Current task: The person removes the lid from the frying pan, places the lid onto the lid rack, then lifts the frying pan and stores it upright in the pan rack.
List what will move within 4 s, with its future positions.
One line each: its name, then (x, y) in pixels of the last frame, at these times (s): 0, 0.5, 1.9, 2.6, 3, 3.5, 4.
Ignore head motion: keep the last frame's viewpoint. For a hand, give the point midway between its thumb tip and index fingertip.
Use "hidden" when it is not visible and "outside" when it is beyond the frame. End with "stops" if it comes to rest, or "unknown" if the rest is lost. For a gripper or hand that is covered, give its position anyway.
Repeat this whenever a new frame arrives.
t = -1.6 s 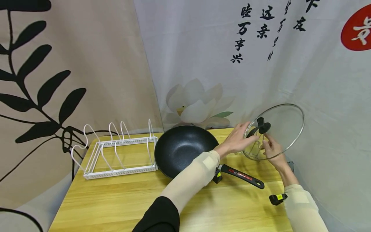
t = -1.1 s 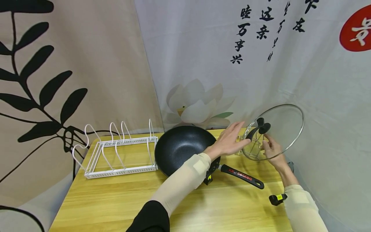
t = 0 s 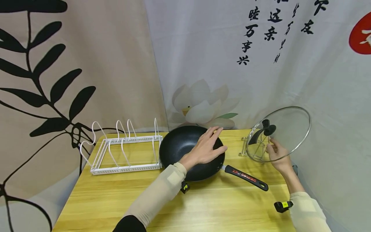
left hand: (221, 136) (215, 139) (201, 147) (191, 152) (180, 156) (172, 162) (169, 167)
right hand: (265, 141) (267, 147) (253, 170) (240, 170) (234, 169) (231, 169) (230, 173)

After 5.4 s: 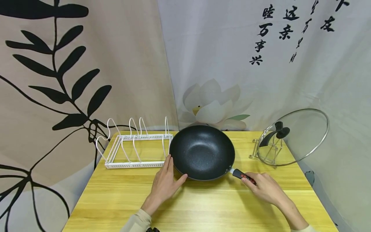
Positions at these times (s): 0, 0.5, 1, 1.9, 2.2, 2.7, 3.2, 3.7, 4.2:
left hand: (175, 165) (175, 164) (174, 161) (177, 160) (182, 165) (185, 169) (184, 167) stops
right hand: (239, 181) (238, 184) (236, 186) (234, 188) (233, 189) (233, 190) (231, 191) (229, 192) (226, 194)

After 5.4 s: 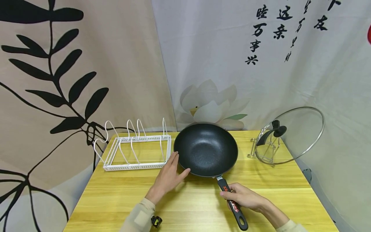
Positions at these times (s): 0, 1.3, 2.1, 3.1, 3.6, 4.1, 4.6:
right hand: (219, 197) (212, 197) (205, 196) (200, 194) (198, 194) (197, 191) (198, 184)

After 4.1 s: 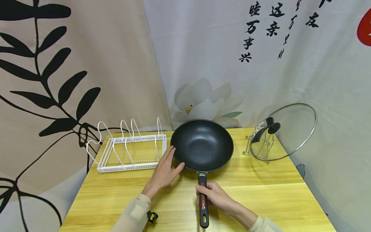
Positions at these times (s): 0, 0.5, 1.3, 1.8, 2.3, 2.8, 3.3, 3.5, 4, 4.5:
left hand: (176, 155) (181, 164) (191, 191) (198, 199) (204, 204) (209, 206) (209, 206) (208, 205) stops
right hand: (193, 190) (194, 183) (193, 178) stops

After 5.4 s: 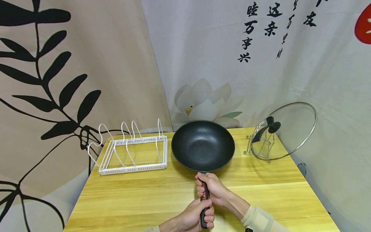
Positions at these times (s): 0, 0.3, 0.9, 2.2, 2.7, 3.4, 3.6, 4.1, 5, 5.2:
black frying pan: (203, 148) (204, 144) (205, 137) (205, 129) (203, 127) (199, 120) (197, 119) (190, 115) (180, 109) (176, 108)
left hand: (207, 204) (207, 204) (206, 202) (207, 196) (204, 195) (199, 193) (197, 192) (191, 191) (183, 185) (181, 185)
right hand: (194, 176) (194, 174) (194, 170) (193, 163) (191, 162) (186, 159) (185, 158) (178, 156) (169, 152) (166, 151)

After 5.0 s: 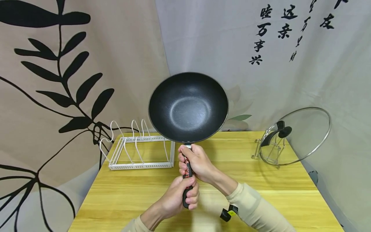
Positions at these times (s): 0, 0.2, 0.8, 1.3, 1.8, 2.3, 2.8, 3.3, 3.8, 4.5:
black frying pan: (188, 110) (185, 108) (177, 106) (170, 106) (166, 106) (159, 106) (153, 104) (150, 103) (146, 101) (141, 98)
left hand: (188, 185) (186, 184) (180, 180) (175, 179) (171, 177) (168, 177) (164, 175) (161, 174) (159, 173) (158, 173)
right hand: (176, 151) (173, 150) (166, 147) (161, 145) (159, 143) (154, 143) (149, 143) (147, 142) (144, 141) (142, 140)

